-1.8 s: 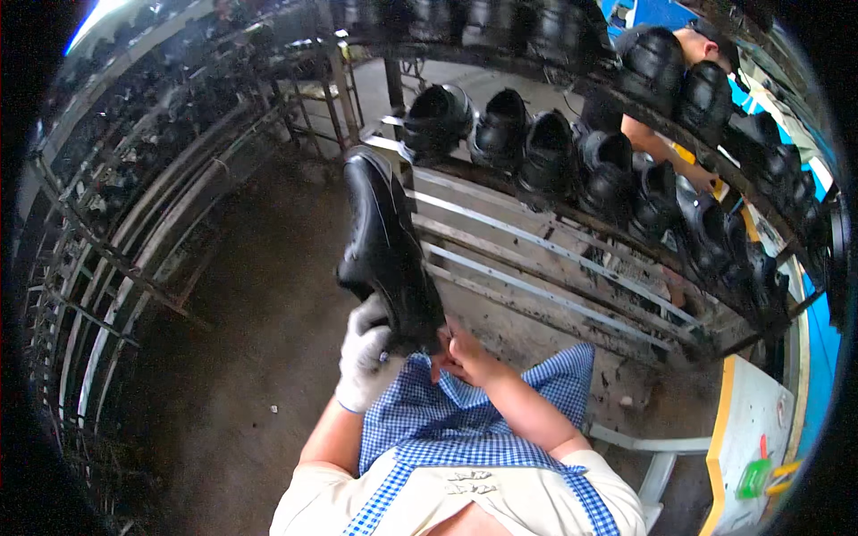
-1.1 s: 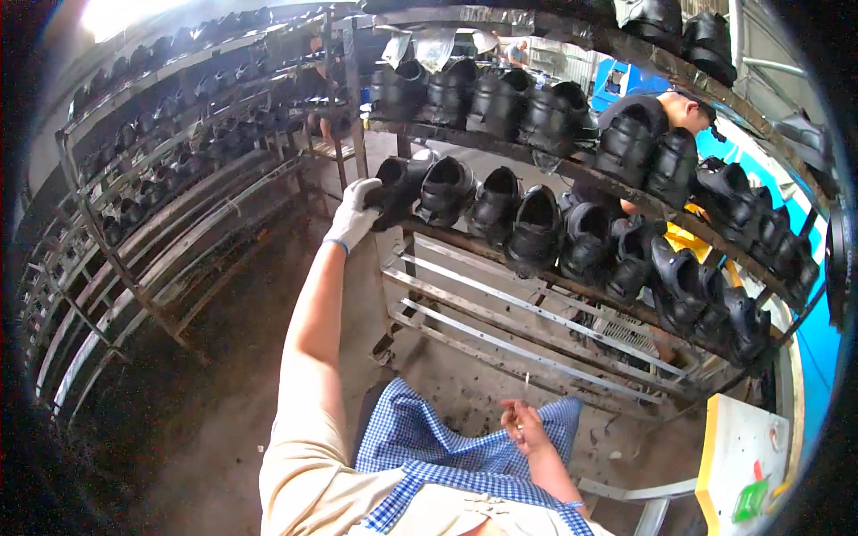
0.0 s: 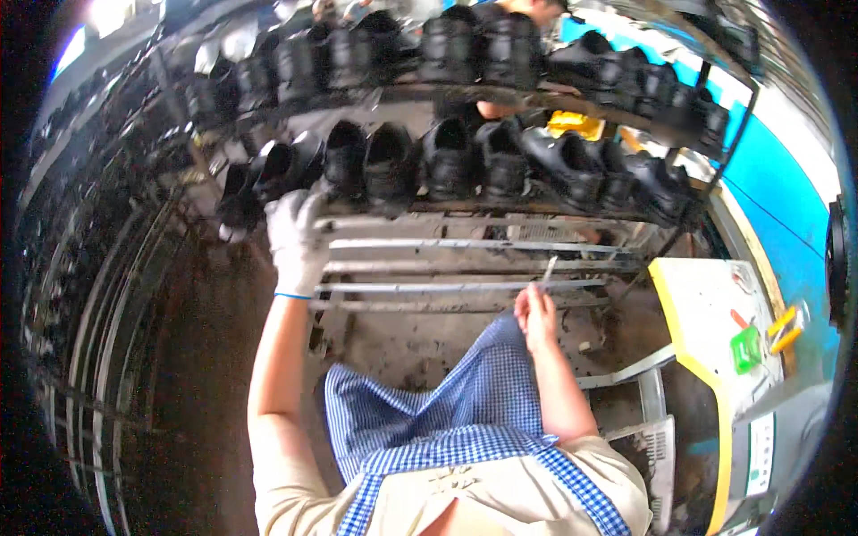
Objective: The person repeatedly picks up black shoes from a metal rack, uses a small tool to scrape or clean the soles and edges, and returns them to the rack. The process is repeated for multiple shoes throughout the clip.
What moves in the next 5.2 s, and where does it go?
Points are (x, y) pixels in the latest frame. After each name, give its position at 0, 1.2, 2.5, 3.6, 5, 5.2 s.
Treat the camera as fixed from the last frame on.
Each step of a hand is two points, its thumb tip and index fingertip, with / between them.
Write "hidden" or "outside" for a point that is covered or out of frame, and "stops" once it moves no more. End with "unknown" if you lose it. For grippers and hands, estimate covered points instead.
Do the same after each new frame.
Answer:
black leather shoe: hidden hidden (773, 64) (412, 331) (419, 327) (407, 346)
small yellow-handled knife: (547, 277) hidden hidden (453, 297) hidden hidden
left hand: (320, 227)/(317, 196) (356, 284)/(350, 259) (364, 333)/(367, 316) (401, 326)/(410, 313) (392, 372)/(379, 340) (356, 327)/(333, 302)
right hand: (532, 284)/(518, 303) (749, 67)/(747, 69) (762, 67)/(786, 96) (429, 345)/(432, 285) (478, 344)/(449, 344) (462, 357)/(444, 356)

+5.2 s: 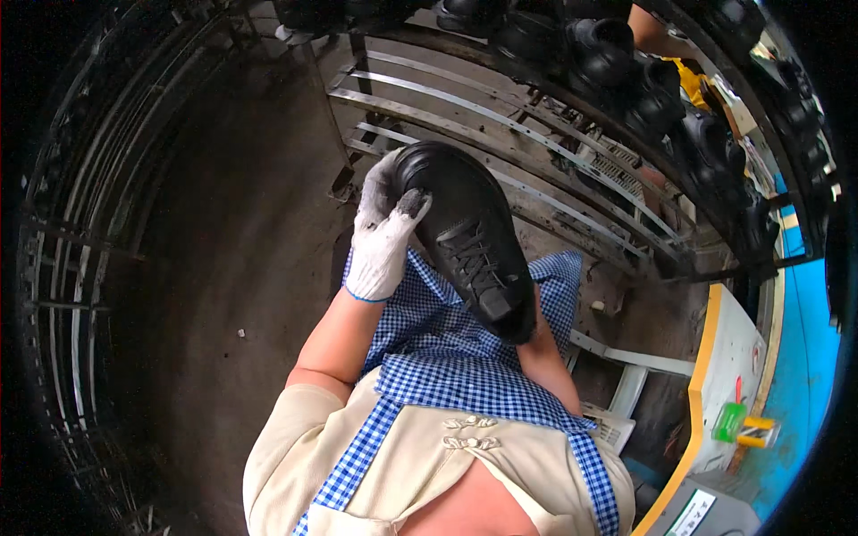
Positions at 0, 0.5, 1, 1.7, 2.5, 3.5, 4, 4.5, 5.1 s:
black leather shoe: (466, 239) (466, 297) (467, 315) (403, 234) (490, 216) hidden hidden hidden hidden
small yellow-handled knife: hidden hidden (506, 314) (545, 283) (575, 258) hidden hidden hidden hidden
left hand: (430, 198)/(404, 152) (476, 271)/(477, 210) (502, 308)/(511, 248) (324, 155)/(361, 144) (380, 171)/(397, 163) (420, 176)/(429, 178) (421, 192)/(434, 193) (434, 203)/(443, 207) (434, 233)/(440, 232)
right hand: (511, 273)/(490, 262) (527, 269)/(524, 240) (543, 295)/(551, 290) (496, 308)/(522, 264) (552, 269)/(538, 252) unknown

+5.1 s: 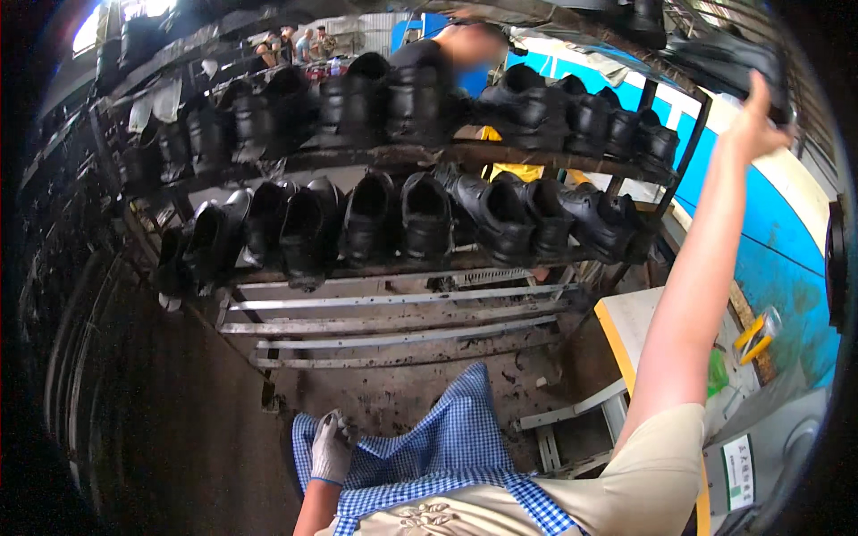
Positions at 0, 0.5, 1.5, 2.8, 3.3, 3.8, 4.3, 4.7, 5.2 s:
black leather shoe: (735, 70) (380, 381) (329, 401) (337, 417) (305, 393) (343, 395) (324, 444) (344, 454) (351, 456)
small yellow-handled knife: hidden hidden (352, 417) (376, 427) (414, 383) hidden hidden hidden hidden
left hand: (333, 416)/(339, 414) (317, 412)/(302, 368) (349, 427)/(343, 404) (354, 429)/(356, 414) (322, 414)/(320, 395) (331, 453)/(313, 418) (312, 427)/(298, 386) (339, 440)/(329, 399) (348, 436)/(338, 401)
right hand: (757, 79)/(781, 106) (415, 398)/(430, 326) (356, 405)/(357, 397) (368, 408)/(366, 407) (393, 401)/(385, 392) (390, 427)/(369, 418) (389, 402)/(377, 389) (385, 420)/(354, 415) (395, 419)/(369, 415)

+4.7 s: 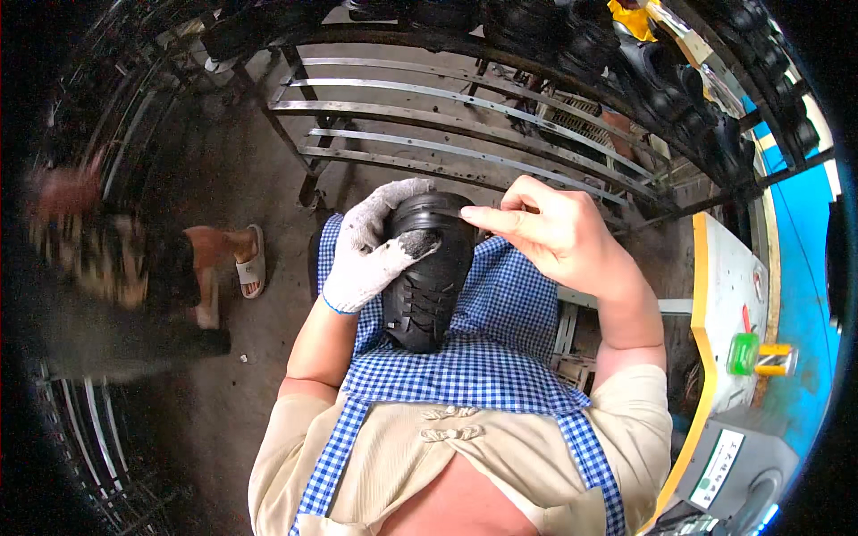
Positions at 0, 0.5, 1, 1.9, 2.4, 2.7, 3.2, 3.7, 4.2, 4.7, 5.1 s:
black leather shoe: (429, 268) (434, 272) (434, 274) (432, 275) (380, 222) (392, 227) (389, 243) (397, 270) (407, 271) stops
small yellow-handled knife: hidden hidden (478, 218) (491, 257) (495, 271) (497, 279) (486, 290) (414, 268) (417, 263) (428, 265) (436, 266)
left hand: (433, 246)/(425, 188) (444, 243)/(432, 194) (443, 247)/(437, 199) (438, 244)/(430, 198) (274, 184)/(312, 158) (287, 185)/(327, 160) (278, 201)/(309, 172) (313, 194)/(344, 182) (338, 195)/(360, 188) stops
right hand: (502, 232)/(471, 214) (513, 234)/(489, 218) (539, 230)/(504, 221) (511, 215)/(493, 198) (474, 291)/(488, 231) (478, 277)/(489, 230) (474, 289)/(468, 249) (428, 267)/(425, 258) (440, 272)/(440, 262) (455, 261)/(460, 252) (447, 271)/(431, 246)

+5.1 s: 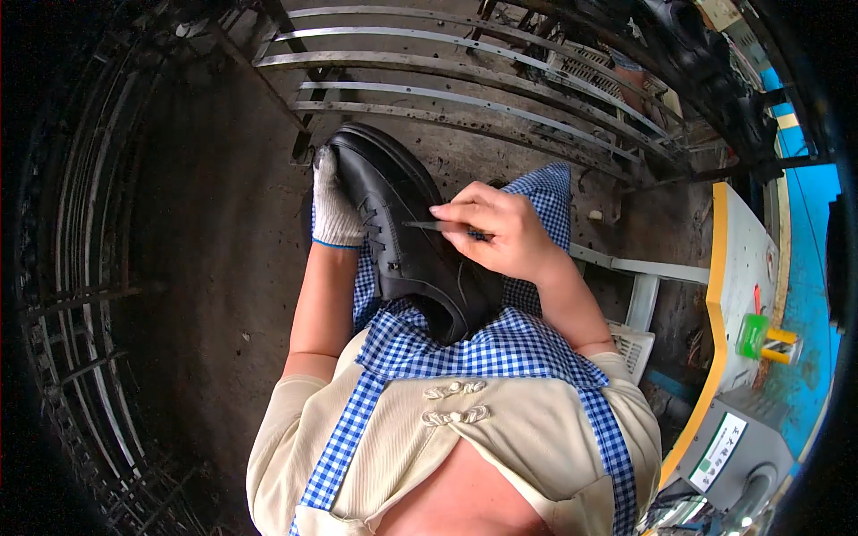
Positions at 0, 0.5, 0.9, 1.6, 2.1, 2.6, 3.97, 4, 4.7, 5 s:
black leather shoe: (406, 230) (398, 234) (379, 223) (442, 165) (762, 101) hidden hidden hidden hidden hidden
black leather shoe: hidden hidden hidden hidden hidden hidden (829, 263) (797, 241) (444, 169) (413, 163)
small yellow-handled knife: (442, 226) (474, 246) (498, 261) (549, 165) (800, 163) hidden hidden hidden (493, 179) (452, 196)
left hand: (323, 148)/(356, 136) (316, 155)/(346, 143) (284, 159)/(325, 136) (328, 146)/(344, 136) (331, 134)/(349, 130) (329, 149)/(348, 138) (349, 152)/(359, 137) (350, 150)/(359, 132) (453, 199)/(458, 162) (448, 207)/(444, 178)
right hand: (454, 232)/(436, 205) (471, 277)/(472, 268) (476, 303)/(480, 218) (521, 197)/(511, 175) (737, 224)/(760, 209) unknown

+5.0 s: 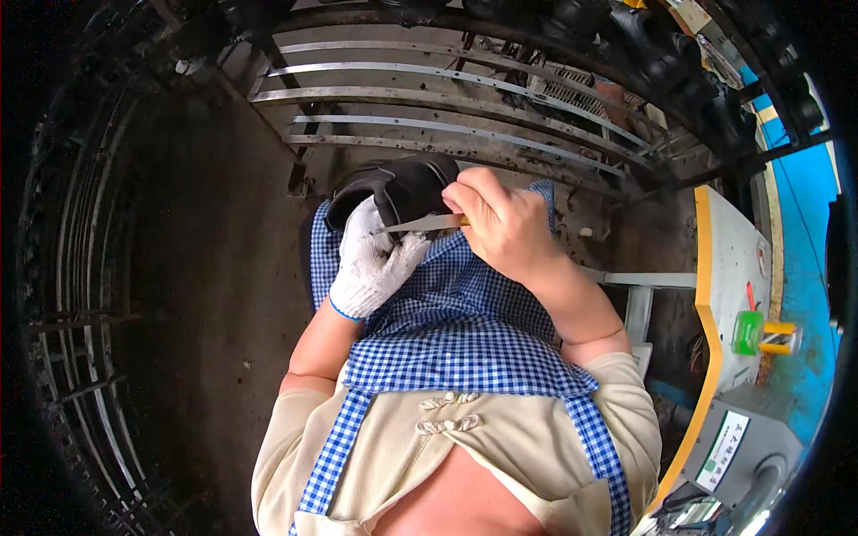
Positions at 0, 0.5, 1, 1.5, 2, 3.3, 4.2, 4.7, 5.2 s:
black leather shoe: (395, 194) (404, 197) (395, 197) (387, 205) (385, 192) (384, 214) (421, 271) (418, 270) (372, 207)
small yellow-handled knife: (432, 222) (447, 224) (422, 223) (427, 235) (439, 301) (507, 192) (455, 267) (480, 240) (479, 267)
left hand: (429, 233)/(424, 206) (422, 229)/(423, 201) (423, 231)/(418, 204) (424, 240)/(428, 207) (394, 217)/(394, 192) (376, 189)/(346, 130) (455, 263)/(455, 207) (439, 253)/(442, 201) (258, 161)/(300, 136)
right hand: (465, 211)/(454, 196) (459, 208)/(451, 189) (445, 203)/(446, 193) (454, 219)/(456, 205) (458, 278)/(460, 264) (478, 206)/(471, 201) (490, 242)/(492, 229) (487, 224)/(495, 209) (447, 281)/(471, 214)

